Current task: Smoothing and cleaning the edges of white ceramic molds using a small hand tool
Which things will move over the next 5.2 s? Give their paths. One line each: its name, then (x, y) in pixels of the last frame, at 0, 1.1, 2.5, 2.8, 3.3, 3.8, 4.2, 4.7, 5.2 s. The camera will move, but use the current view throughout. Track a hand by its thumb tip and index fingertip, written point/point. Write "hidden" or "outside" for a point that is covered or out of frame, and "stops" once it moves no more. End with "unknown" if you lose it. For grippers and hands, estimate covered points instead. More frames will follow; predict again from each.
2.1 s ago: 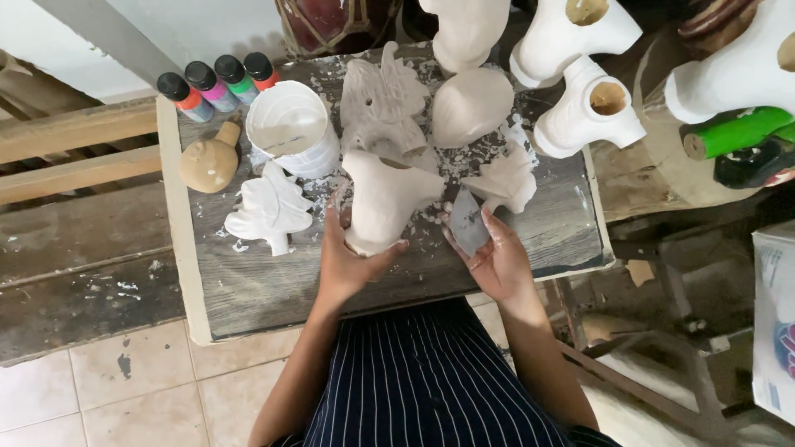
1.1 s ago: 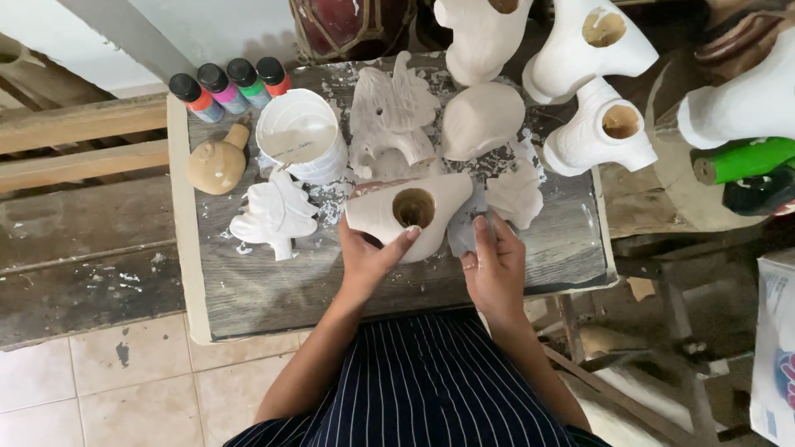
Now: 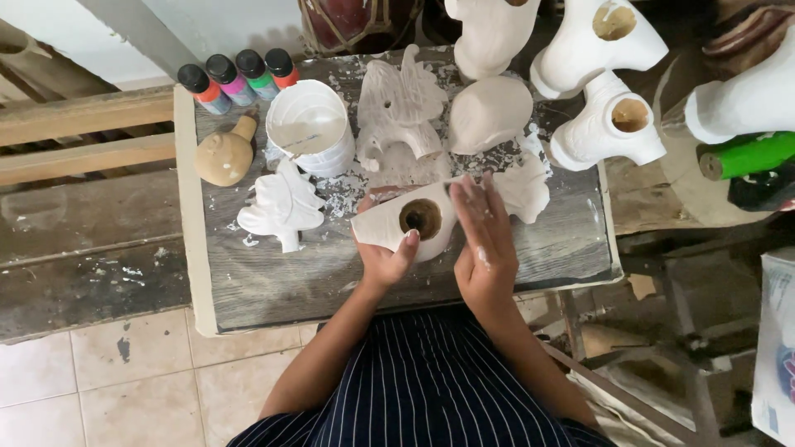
left hand: (426, 237)/(388, 195) (420, 231)/(403, 196) stops
right hand: (474, 220)/(453, 190) (470, 209)/(451, 186) (457, 216)/(436, 196) (464, 215)/(443, 194) (466, 227)/(442, 207) (461, 210)/(441, 190) (452, 223)/(429, 204) (474, 213)/(449, 187) (464, 219)/(439, 204)

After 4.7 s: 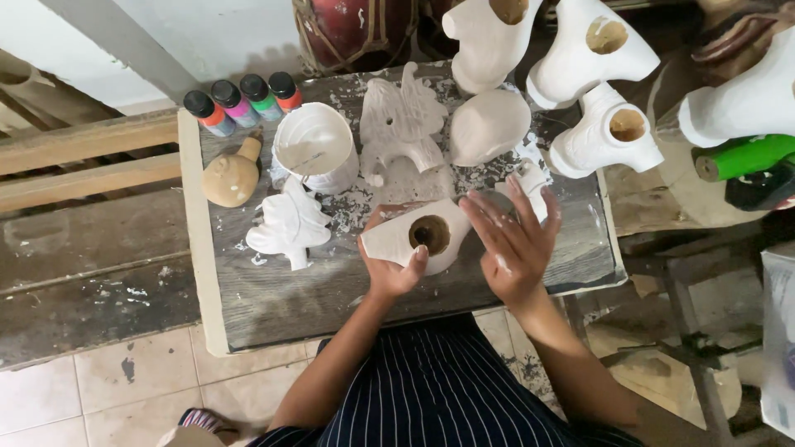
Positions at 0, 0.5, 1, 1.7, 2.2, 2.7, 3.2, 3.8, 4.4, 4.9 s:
white puppet torso: (417, 236) (414, 239) (416, 236) (418, 234) (414, 237) (416, 237) (412, 238) (417, 236) (441, 238) (435, 222)
left hand: (428, 248)/(411, 212) (431, 249)/(412, 213) (433, 249)/(410, 209) (429, 249)/(402, 210) (427, 250)/(408, 212) (435, 247)/(407, 210) (428, 251)/(407, 212) (424, 247)/(401, 213) (448, 259)/(428, 213) (479, 243)/(497, 214)
right hand: (481, 230)/(456, 206) (471, 235)/(447, 222) (480, 228)/(458, 210) (488, 224)/(462, 210) (471, 237)/(445, 224) (484, 233)/(458, 217) (474, 231)/(448, 216) (517, 208)/(488, 187) (502, 224)/(503, 204) (508, 218)/(507, 199)

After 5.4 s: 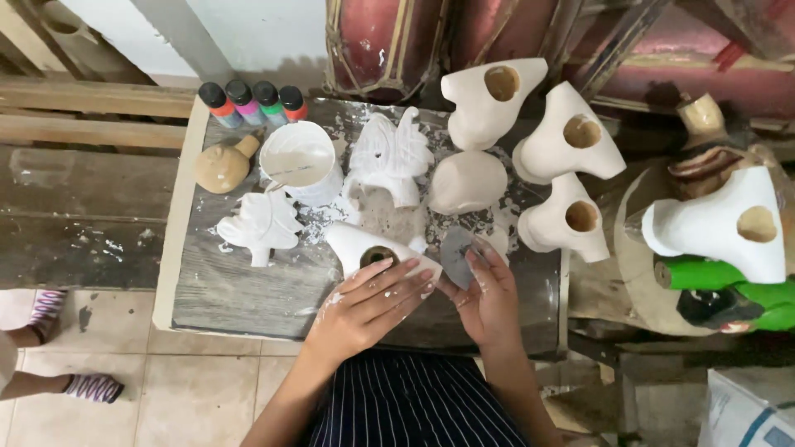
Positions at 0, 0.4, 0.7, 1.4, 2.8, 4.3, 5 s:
white puppet torso: (373, 253) (372, 248) (382, 247) (405, 246) (381, 279) (382, 274) (383, 264)
gray sandpaper piece: (458, 256) (464, 253) (453, 251) (453, 251) (392, 234) (369, 236) (383, 217)
left hand: (421, 300)/(428, 296) (446, 284)/(441, 267) (450, 288)/(444, 285) (455, 313)/(416, 324) (412, 303)/(374, 233) (407, 297)/(370, 231) (408, 298)/(369, 231)
right hand: (469, 253)/(467, 235) (477, 250)/(471, 235) (467, 249)/(460, 233) (465, 245)/(452, 235) (395, 252)/(385, 234) (389, 254)/(377, 237) (413, 231)/(393, 221)

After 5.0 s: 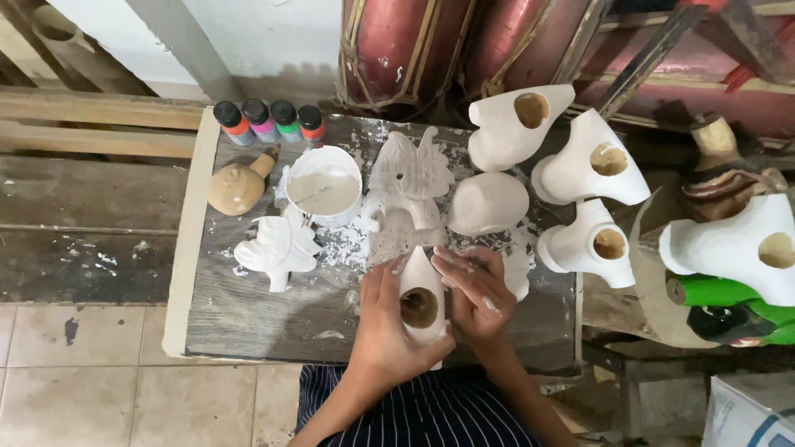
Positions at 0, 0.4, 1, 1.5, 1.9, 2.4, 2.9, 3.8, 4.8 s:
gray sandpaper piece: (426, 254) (432, 243) hidden hidden hidden (423, 261) hidden hidden (479, 224)
right hand: (457, 268)/(437, 258) (454, 263)/(440, 249) (456, 268)/(449, 249) (451, 271)/(445, 250) (450, 277)/(440, 264) (441, 289)/(424, 272) (438, 278)/(422, 268) (443, 311)/(435, 283) (481, 232)/(472, 224)

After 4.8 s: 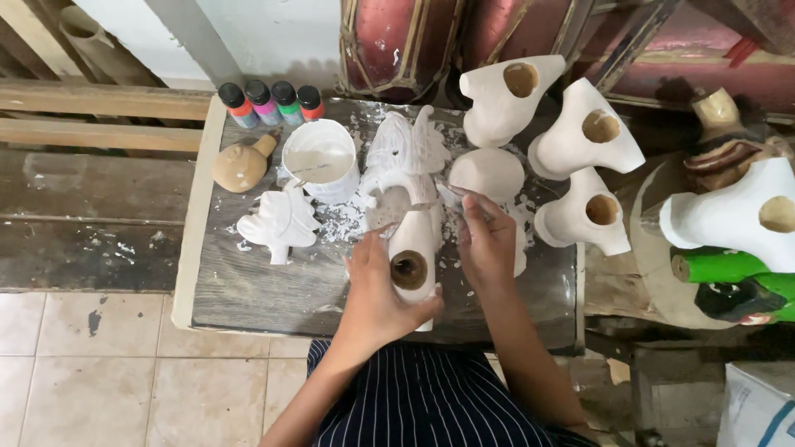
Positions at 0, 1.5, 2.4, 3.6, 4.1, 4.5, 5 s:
white puppet torso: (414, 258) (413, 255) (406, 268) (409, 247) (408, 239) (409, 231) (427, 264)
gray sandpaper piece: (462, 194) (452, 232) (437, 218) (448, 244) hidden hidden hidden
left hand: (443, 301)/(392, 240) (349, 179)/(370, 200) (376, 261)/(389, 223) (406, 235)/(364, 209) (430, 247)/(373, 208) (437, 255)/(367, 208) (449, 297)/(406, 221)
right hand: (464, 201)/(455, 194) (471, 240)/(463, 226) (459, 230)/(445, 232) (455, 248)/(461, 218) (460, 262)/(443, 227) (466, 260)/(451, 226) (460, 274)/(434, 252)

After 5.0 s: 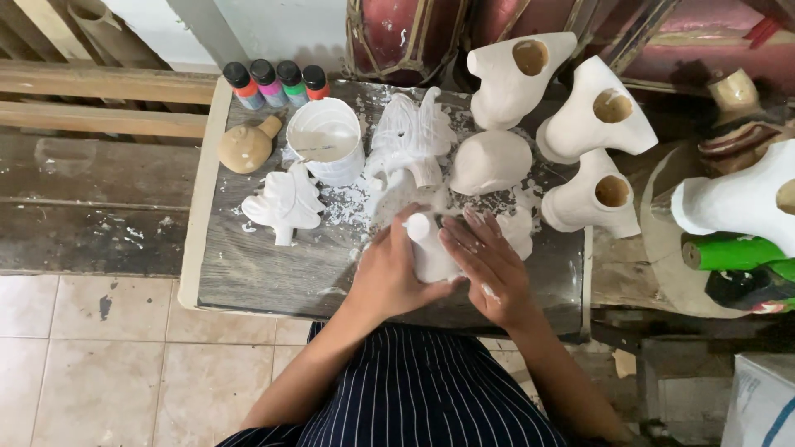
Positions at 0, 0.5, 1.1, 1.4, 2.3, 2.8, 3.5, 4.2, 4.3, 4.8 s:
white puppet torso: (430, 248) (428, 246) (428, 248) (418, 242) (410, 235) (426, 255) (403, 244) (407, 244) (415, 242) (406, 242)
left hand: (452, 282)/(410, 204) (453, 278)/(407, 204) (454, 286)/(412, 211) (446, 279)/(403, 207) (434, 276)/(392, 205) (444, 289)/(408, 216) (410, 228)/(376, 195) (381, 197)/(357, 192) (382, 199)/(370, 196) (387, 178)/(410, 182)
right hand: (463, 257)/(437, 234) (453, 255)/(429, 231) (456, 254)/(430, 226) (457, 259)/(428, 236) (440, 262)/(414, 240) (450, 243)/(424, 217) (459, 257)/(434, 231) (458, 249)/(431, 221) (467, 246)/(446, 212) (457, 256)/(429, 230)

